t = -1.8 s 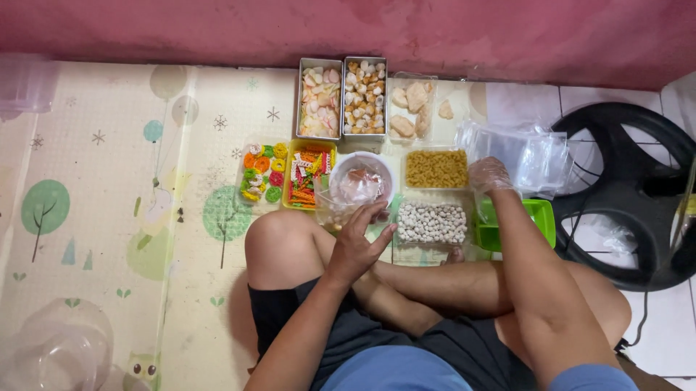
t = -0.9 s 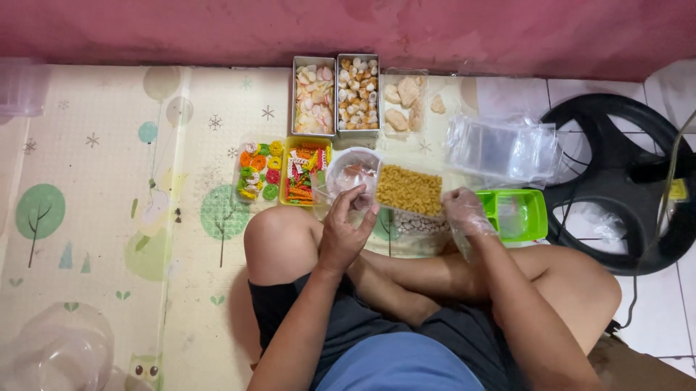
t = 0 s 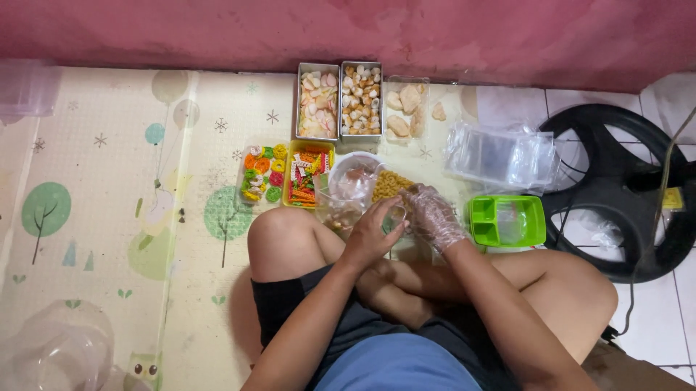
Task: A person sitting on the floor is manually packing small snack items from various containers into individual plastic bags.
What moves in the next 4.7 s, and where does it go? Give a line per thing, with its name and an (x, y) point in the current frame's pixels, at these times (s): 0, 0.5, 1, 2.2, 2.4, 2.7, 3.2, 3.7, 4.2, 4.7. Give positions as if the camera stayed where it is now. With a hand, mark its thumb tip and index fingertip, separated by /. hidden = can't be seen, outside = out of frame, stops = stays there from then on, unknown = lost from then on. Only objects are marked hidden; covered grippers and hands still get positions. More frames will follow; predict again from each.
small clear pouch for macaroni: (396, 217) (395, 210) (396, 209) (404, 207) stops
left hand: (405, 226)/(401, 198) (408, 216)/(398, 190) stops
right hand: (410, 215)/(397, 194) (388, 194)/(397, 191) (407, 212)/(404, 198) (409, 206)/(408, 195) (407, 202)/(406, 195) (409, 201)/(407, 193) (420, 196)/(409, 184) (397, 195)/(406, 194) (412, 213)/(413, 203) (410, 208)/(409, 197)

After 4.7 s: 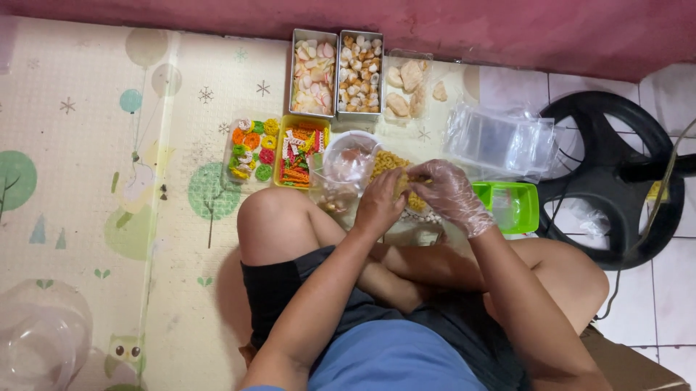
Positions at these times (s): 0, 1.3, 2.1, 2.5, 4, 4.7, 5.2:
clear zip bag of mixed snacks: (336, 189) (336, 189) (336, 189) (336, 189) (333, 181) (341, 179) (340, 175)
small clear pouch for macaroni: (403, 186) (402, 188) (410, 191) (419, 199) (352, 144) hidden hidden
left hand: (405, 194)/(402, 169) (404, 195)/(403, 168) (403, 186)/(402, 181) (411, 194)/(409, 192) (312, 166)/(317, 154) (331, 184)/(325, 172) (337, 181)/(324, 176)
right hand: (411, 186)/(409, 175) (408, 193)/(409, 183) (425, 192)/(426, 173) (429, 199)/(430, 186) (361, 136)/(360, 137) (395, 170)/(394, 164) (439, 191)/(437, 185)

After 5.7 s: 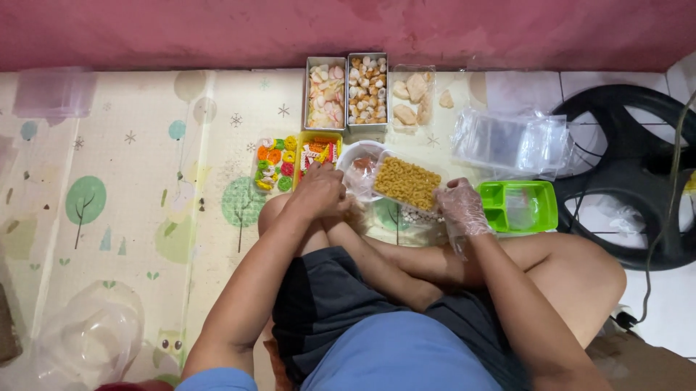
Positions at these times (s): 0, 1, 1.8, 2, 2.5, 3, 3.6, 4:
clear tray of yellow macaroni: (408, 182) (431, 155) (412, 156) stops
clear zip bag of mixed snacks: (355, 188) (354, 190) (352, 184) (351, 183) (342, 190) stops
left hand: (350, 201)/(340, 199) (348, 194)/(339, 192) (338, 157)/(327, 163) (340, 162)/(326, 170) (329, 192)/(310, 195) stops
right hand: (431, 193)/(445, 189) (464, 157)/(467, 152) (420, 186)/(417, 178) (416, 191)/(414, 184) (381, 183)/(380, 170) (353, 181)/(354, 171) (375, 164)/(377, 158) (352, 179)/(354, 177)

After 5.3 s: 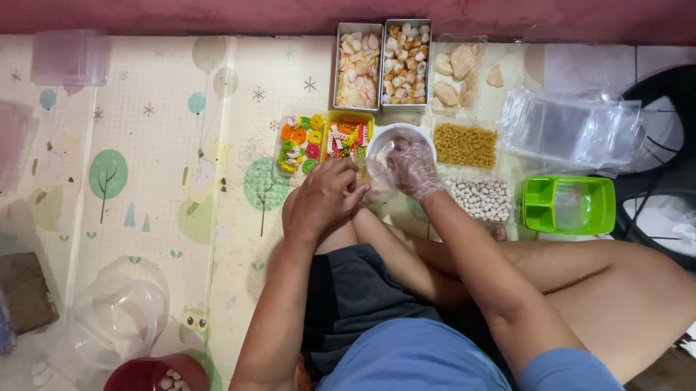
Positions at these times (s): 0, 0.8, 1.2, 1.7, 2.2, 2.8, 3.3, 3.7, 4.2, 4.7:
clear zip bag of mixed snacks: (380, 185) (379, 183) (380, 183) (380, 183) (375, 182) (363, 191) (366, 192) (376, 182) stops
small reddish-brown seasoning sachet: hidden hidden (404, 150) (411, 145) (386, 140) (355, 175) hidden hidden hidden hidden
left hand: (366, 188)/(346, 193) (367, 187)/(345, 192) (364, 189)/(345, 193) (365, 191)/(345, 192) (358, 190)/(348, 186) (341, 192)/(343, 167) (342, 190)/(351, 166) (357, 183)/(353, 181) (358, 149)/(357, 145) (364, 151)/(356, 151)
right hand: (387, 166)/(391, 163) (386, 156)/(392, 155) (403, 152)/(404, 154) (420, 141)/(425, 135) (406, 138)/(409, 127) (364, 168)/(360, 169) (373, 180)/(367, 177) (418, 166)/(408, 162) (483, 190)/(481, 183) (521, 189)/(518, 180)

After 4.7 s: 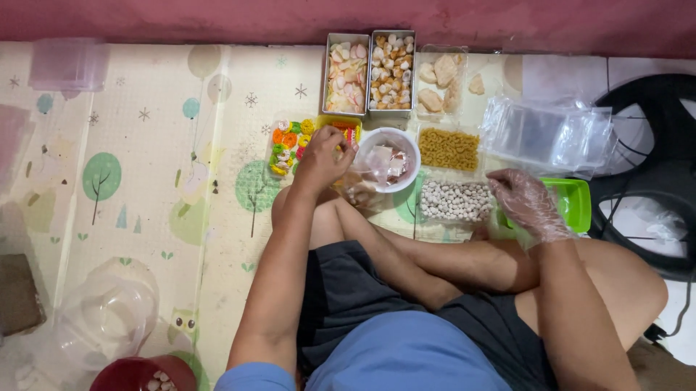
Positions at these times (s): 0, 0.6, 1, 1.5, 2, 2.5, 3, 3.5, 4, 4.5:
clear zip bag of mixed snacks: (364, 180) (361, 183) (363, 181) (363, 183) (363, 184) (369, 171) (399, 190) (428, 186) (451, 199) (448, 201)
left hand: (351, 153)/(344, 153) (351, 160)/(340, 166) (349, 155)/(340, 163) (349, 146)/(339, 165) (363, 169)/(349, 166) (351, 135)/(337, 150) (408, 127)/(384, 142) (400, 135)/(402, 129) (418, 157)/(417, 158) (416, 157)/(411, 160)
right hand: (493, 185)/(491, 180) (464, 188)/(464, 184) (471, 179)/(467, 172) (470, 182)/(467, 176) (467, 183)/(466, 178) (466, 187)/(462, 179) (429, 201)/(429, 194) (453, 200)/(453, 205) (501, 157)/(494, 153) (503, 162)/(510, 169)

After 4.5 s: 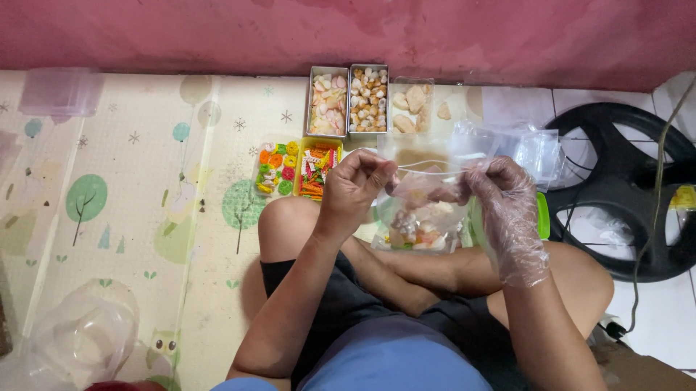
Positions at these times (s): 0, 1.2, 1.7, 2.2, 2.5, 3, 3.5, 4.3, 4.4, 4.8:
clear zip bag of mixed snacks: (422, 204) (438, 214) outside outside outside hidden hidden hidden hidden hidden
left hand: (393, 165)/(389, 170) (417, 190)/(413, 184) (446, 198)/(451, 193) (434, 209)/(433, 206) (416, 211)/(417, 208) (416, 212)/(417, 214) (433, 270)/(437, 268) (388, 200)/(388, 196) (345, 171)/(348, 168) (324, 165)/(326, 166)
right hand: (466, 171)/(472, 176) outside outside outside outside outside outside (592, 243)/(596, 243) (549, 211)/(552, 207) (506, 174)/(507, 173)

